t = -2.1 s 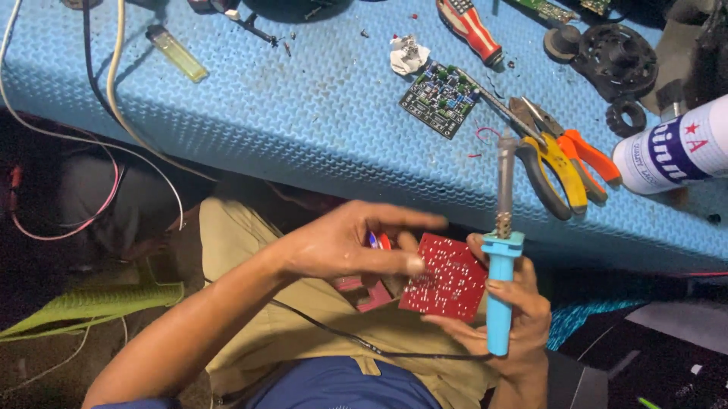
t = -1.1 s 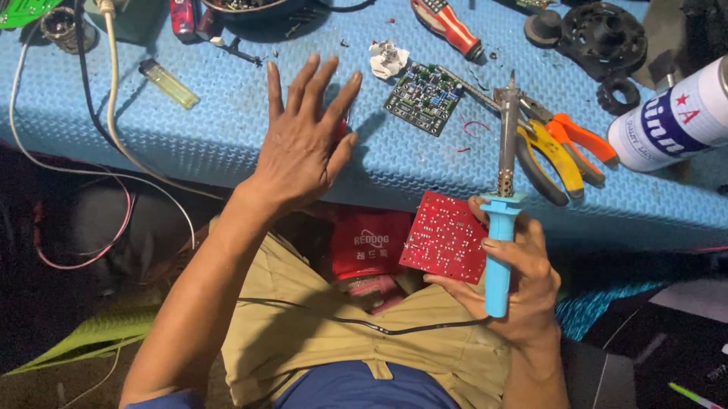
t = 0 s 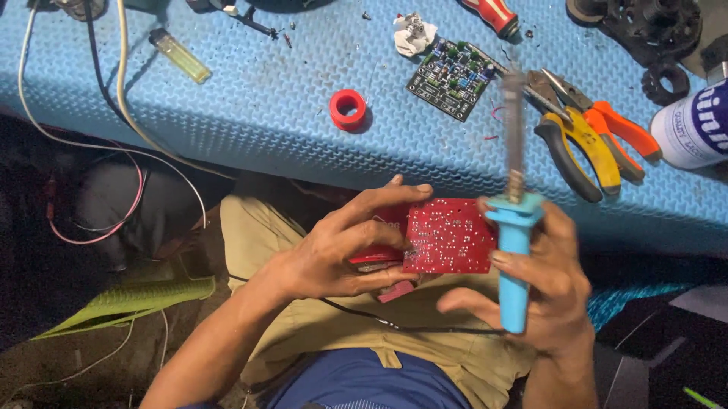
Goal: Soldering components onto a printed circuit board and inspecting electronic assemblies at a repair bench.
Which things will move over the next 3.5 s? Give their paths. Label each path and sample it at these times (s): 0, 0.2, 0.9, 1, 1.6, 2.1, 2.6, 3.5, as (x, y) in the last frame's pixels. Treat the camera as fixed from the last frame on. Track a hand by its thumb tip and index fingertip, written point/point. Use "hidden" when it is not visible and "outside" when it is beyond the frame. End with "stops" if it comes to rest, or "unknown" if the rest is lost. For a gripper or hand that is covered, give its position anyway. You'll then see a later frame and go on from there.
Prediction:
red-backed circuit board: (452, 235) (439, 223) (408, 196) (406, 197) (404, 202) (405, 205) (406, 205) (399, 206)
blue-handled soldering iron: (514, 209) (597, 253) (520, 344) (500, 346) (471, 330) (468, 329) (468, 330) (550, 327)
left hand: (409, 275)/(403, 250) (399, 267)/(389, 246) (380, 246)/(365, 237) (379, 245)/(358, 238) (376, 249)/(361, 242) (376, 254)/(364, 243) (375, 256)/(373, 241) (380, 260)/(353, 235)
right hand: (445, 304)/(505, 263) (545, 314)/(566, 284) (529, 377)/(519, 362) (519, 380)/(516, 358) (491, 380)/(495, 360) (488, 381)/(493, 361) (489, 380)/(492, 360) (557, 350)/(530, 337)

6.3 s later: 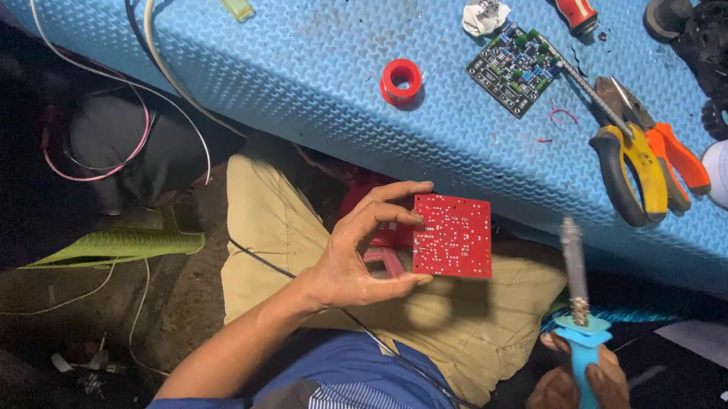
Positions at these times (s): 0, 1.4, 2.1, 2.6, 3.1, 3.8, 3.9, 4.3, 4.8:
red-backed circuit board: (452, 235) (413, 241) (409, 249) (378, 234) (186, 335) (241, 260) (235, 256) (249, 222) (276, 212)
blue-handled soldering iron: (582, 329) (572, 324) (568, 320) (539, 296) outside outside outside outside outside
left hand: (429, 279)/(418, 221) (435, 280)/(421, 220) (435, 269)/(420, 224) (377, 252)/(392, 216) (105, 355)/(209, 292) (251, 233)/(277, 214) (182, 269)/(253, 218) (204, 214)/(248, 178) (230, 190)/(280, 164)
right hand: (590, 367)/(554, 336) (568, 361)/(541, 325) (565, 354)/(532, 323) (513, 347)/(537, 330) (367, 91)/(364, 60) outside outside outside (437, 101)/(478, 39)

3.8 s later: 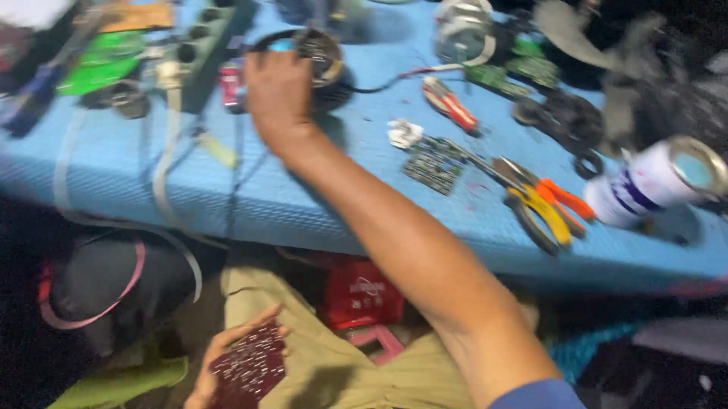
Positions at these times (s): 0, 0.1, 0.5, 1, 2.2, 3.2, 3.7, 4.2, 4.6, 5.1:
red-backed circuit board: (248, 362) (250, 354) (260, 321) (284, 306) (354, 273) (398, 211) (426, 251) (431, 259) (435, 266) (441, 274)
blue-handled soldering iron: (282, 47) (288, 51) (298, 61) (299, 64) (299, 64) (299, 64) (299, 64) hidden hidden hidden
red solder spool: (359, 188) (359, 188) (359, 188) (359, 188) (388, 187) (507, 149) stops
left hand: (255, 334)/(275, 311) (209, 375)/(261, 317) (224, 321)/(254, 283) (247, 295)/(281, 266) (321, 243)/(368, 228) (368, 184)/(405, 170) (395, 222)/(435, 212) (404, 232)/(442, 222) (409, 240)/(444, 228) (417, 253)/(443, 234)
right hand: (255, 69)/(254, 63) (263, 79)/(261, 72) (295, 126)/(260, 71) (389, 201)/(404, 163) (382, 198)/(384, 178) (534, 229)/(531, 230) (462, 301)/(436, 298) (446, 300)/(432, 293) (424, 302)/(441, 279) (443, 309)/(446, 286)

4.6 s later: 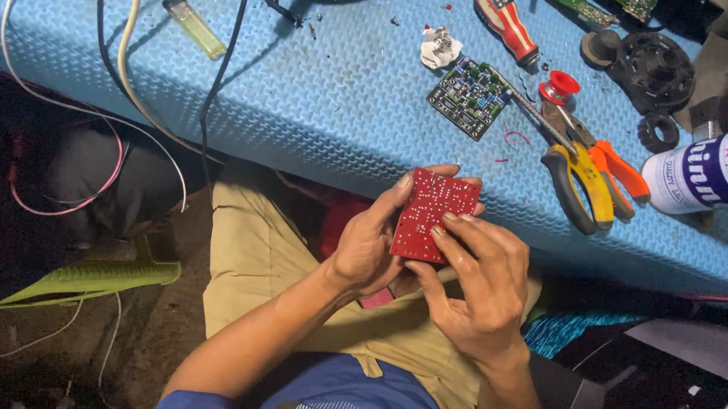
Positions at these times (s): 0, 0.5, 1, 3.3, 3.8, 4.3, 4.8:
red-backed circuit board: (433, 216) (439, 227) (454, 229) (234, 229) (317, 235) (334, 234) (336, 238)
left hand: (408, 179)/(455, 171) (414, 196)/(451, 179) (435, 238)/(440, 180) (181, 211)/(240, 173) (274, 206)/(333, 183) (297, 205)/(351, 188) (303, 209)/(358, 192)
right hand: (412, 255)/(437, 232) (431, 268)/(441, 242) (462, 283)/(466, 248) unknown

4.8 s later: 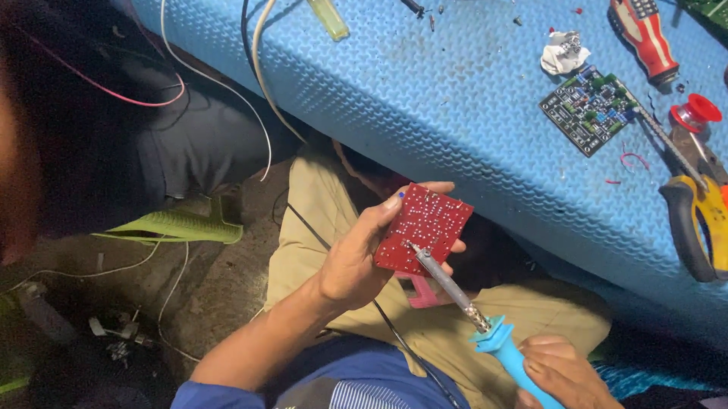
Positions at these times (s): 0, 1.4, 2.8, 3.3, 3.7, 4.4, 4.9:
red-backed circuit board: (422, 231) (403, 217) (421, 206) (427, 212) (428, 216) stops
blue-handled soldering iron: (493, 334) hidden (514, 325) (509, 325) (506, 323) (499, 321) (495, 321)
left hand: (398, 196)/(449, 189) (369, 179)/(427, 170) (384, 177)/(434, 158) (386, 187)/(435, 165) (388, 190)/(436, 168) stops

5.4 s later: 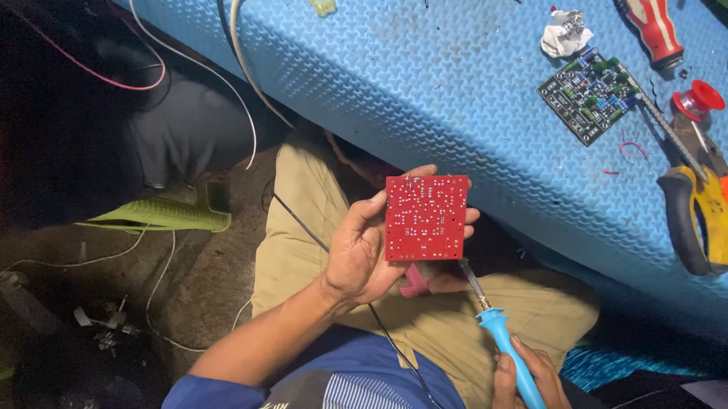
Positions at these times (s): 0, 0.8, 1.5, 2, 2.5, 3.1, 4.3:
red-backed circuit board: (425, 218) (429, 219) (429, 222) (425, 224) (427, 230) (433, 232) (435, 252)
blue-handled soldering iron: (490, 316) (488, 315) (485, 315) (490, 315) (512, 322) (513, 321) (544, 365)
left hand: (386, 193)/(434, 168) (391, 194)/(437, 170) (393, 195)/(440, 174) (391, 186)/(445, 186) (411, 211)/(445, 186) (453, 273)/(438, 216) (417, 222)/(437, 222)
right hand: (507, 356)/(513, 341) (506, 354)/(512, 339) (500, 355)/(507, 339) (508, 355)/(514, 341) (524, 367)/(534, 344) (522, 367)/(535, 346) (570, 382)/(531, 374)

